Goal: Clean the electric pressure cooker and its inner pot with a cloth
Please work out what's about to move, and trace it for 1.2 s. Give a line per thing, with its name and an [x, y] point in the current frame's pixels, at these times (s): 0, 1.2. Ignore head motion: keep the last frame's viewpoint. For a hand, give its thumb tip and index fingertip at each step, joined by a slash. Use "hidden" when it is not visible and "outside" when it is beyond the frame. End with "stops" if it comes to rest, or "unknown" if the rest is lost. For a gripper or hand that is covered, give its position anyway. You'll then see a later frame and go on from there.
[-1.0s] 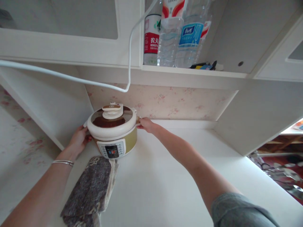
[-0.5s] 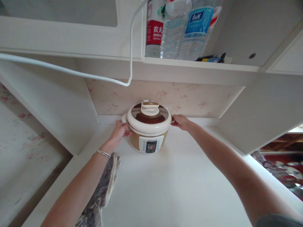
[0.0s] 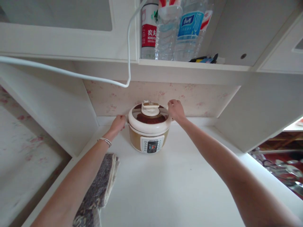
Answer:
left hand: [126, 116]/[125, 119] [133, 115]/[135, 119]
right hand: [167, 103]/[166, 104] [148, 105]/[153, 104]

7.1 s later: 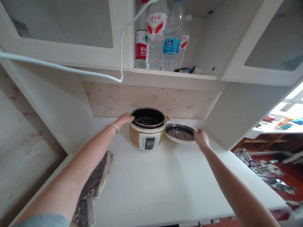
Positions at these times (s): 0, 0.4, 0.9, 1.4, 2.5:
gold inner pot with black lining: [148, 117] [148, 118] [146, 108] [112, 114] [92, 142]
gray patterned cloth: [97, 182] [97, 182] [97, 182] [97, 182] [134, 175]
left hand: [135, 118]/[131, 121] [135, 118]/[133, 122] [130, 106]/[131, 108] [97, 124]/[100, 120] [79, 152]/[69, 150]
right hand: [191, 131]/[192, 131] [160, 118]/[164, 119] [161, 98]/[161, 100] [135, 103]/[136, 107] [139, 189]/[136, 181]

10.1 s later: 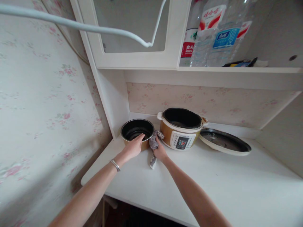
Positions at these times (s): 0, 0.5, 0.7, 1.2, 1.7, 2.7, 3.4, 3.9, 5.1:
left hand: [142, 141]/[145, 135] [130, 139]/[130, 142] [138, 139]/[138, 142] [132, 135]/[135, 132] [146, 139]/[146, 141] [144, 136]/[147, 136] [148, 141]/[148, 143] [128, 139]/[130, 140] [148, 142]/[150, 140]
right hand: [153, 147]/[156, 135] [152, 144]/[155, 134] [149, 148]/[152, 137] [154, 145]/[157, 133] [151, 152]/[153, 138] [153, 147]/[156, 135] [152, 152]/[157, 139] [152, 150]/[156, 138] [150, 156]/[155, 141]

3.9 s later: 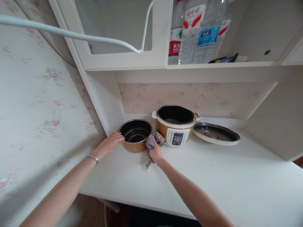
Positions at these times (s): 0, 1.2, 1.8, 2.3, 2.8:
gray patterned cloth: [152, 144] [151, 147] [149, 148] [153, 146] [139, 158]
left hand: [124, 141]/[126, 141] [144, 141]/[146, 140] [130, 142]/[131, 144] [133, 138]/[135, 134] [138, 139]/[137, 143]
right hand: [149, 148]/[152, 137] [147, 155]/[151, 140] [147, 156]/[149, 142] [150, 150]/[153, 138] [138, 160]/[140, 146]

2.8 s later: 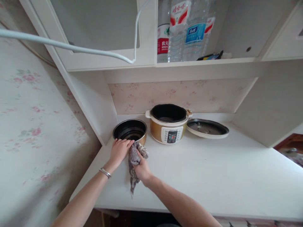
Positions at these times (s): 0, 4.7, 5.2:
gold inner pot with black lining: [130, 134] [147, 132] [147, 132]
gray patterned cloth: [135, 161] [167, 116] [170, 113]
left hand: [133, 141]/[131, 145] [166, 117]/[173, 119] [170, 115]/[172, 115]
right hand: [133, 163]/[135, 148] [192, 154]/[184, 153] [191, 159]/[185, 158]

